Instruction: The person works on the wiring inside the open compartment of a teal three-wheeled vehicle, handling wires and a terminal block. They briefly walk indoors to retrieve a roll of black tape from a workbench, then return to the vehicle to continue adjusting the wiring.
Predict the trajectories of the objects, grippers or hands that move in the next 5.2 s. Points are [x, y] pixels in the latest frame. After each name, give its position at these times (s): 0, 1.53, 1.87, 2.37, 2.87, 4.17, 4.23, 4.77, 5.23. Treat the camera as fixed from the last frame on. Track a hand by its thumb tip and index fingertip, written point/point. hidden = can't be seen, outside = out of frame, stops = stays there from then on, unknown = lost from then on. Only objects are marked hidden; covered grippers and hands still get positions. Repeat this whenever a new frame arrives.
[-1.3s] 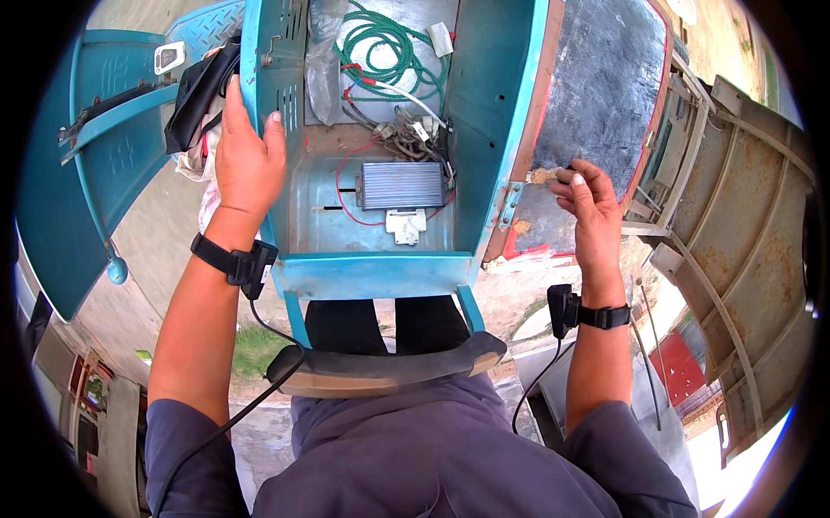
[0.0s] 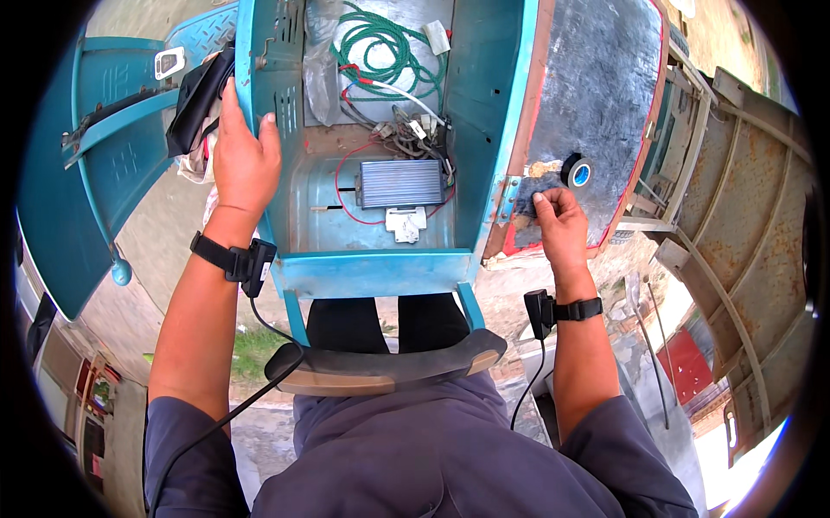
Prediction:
left hand: [268, 117]/[231, 79] [269, 113]/[232, 78] [262, 108]/[226, 75] [261, 95]/[224, 61] [244, 69]/[222, 40] [242, 304]/[249, 254] [251, 311]/[259, 265] [220, 339]/[220, 313] [235, 279]/[217, 262]
right hand: [537, 194]/[538, 201] [557, 218]/[558, 217] [556, 241]/[555, 237] [482, 326]/[481, 319] [419, 349]/[416, 345] [391, 326]/[387, 322] [396, 320]/[392, 316] [425, 224]/[425, 218] [425, 175]/[426, 167]

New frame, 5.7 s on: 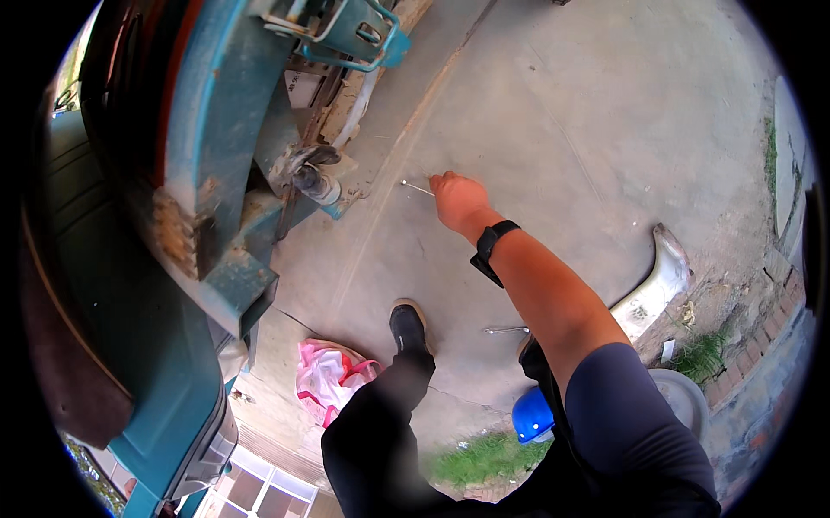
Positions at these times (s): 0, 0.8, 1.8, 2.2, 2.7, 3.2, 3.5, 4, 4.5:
small silver wrench: [423, 190] hidden [90, 359] [108, 316] [122, 303] [136, 281] [146, 271] [152, 266] [150, 260]
terminal block with wires: hidden hidden [173, 254] [241, 232] [227, 222] [240, 212] [242, 213] stops
left hand: [140, 468]/[142, 458] [146, 459]/[149, 446] [100, 340]/[110, 339] [121, 299]/[136, 301] [143, 294]/[152, 284] [165, 291]/[178, 271] [175, 272]/[189, 262] [184, 266]/[196, 259] [181, 261]/[196, 262]

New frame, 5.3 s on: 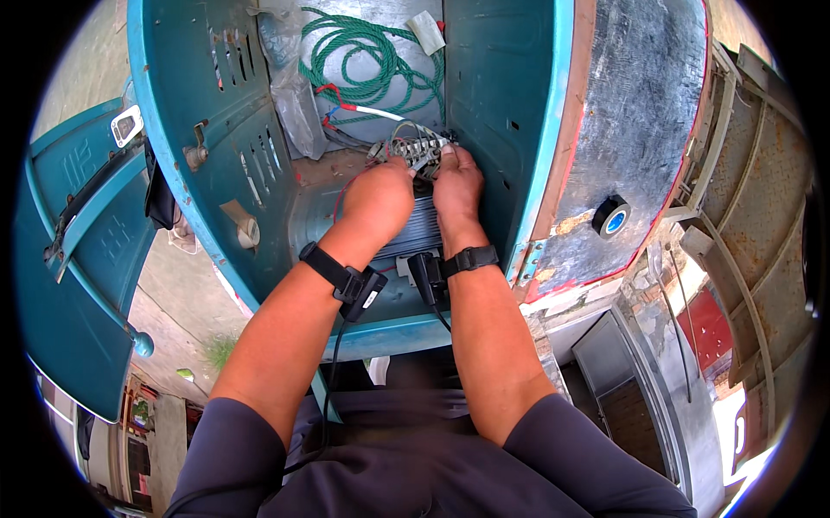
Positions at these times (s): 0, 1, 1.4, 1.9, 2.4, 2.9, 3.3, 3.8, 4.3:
small silver wrench: [418, 166] [419, 165] [416, 164] [435, 144] [432, 118] [423, 114] [423, 118] [418, 118] [404, 110]
left hand: [409, 173]/[399, 177] [411, 168]/[408, 187] [406, 169]/[401, 162] [454, 153]/[430, 153] [454, 97]/[428, 115] [437, 85]/[422, 104] [433, 89]/[421, 104] [418, 88]/[413, 106] [399, 81]/[394, 96]

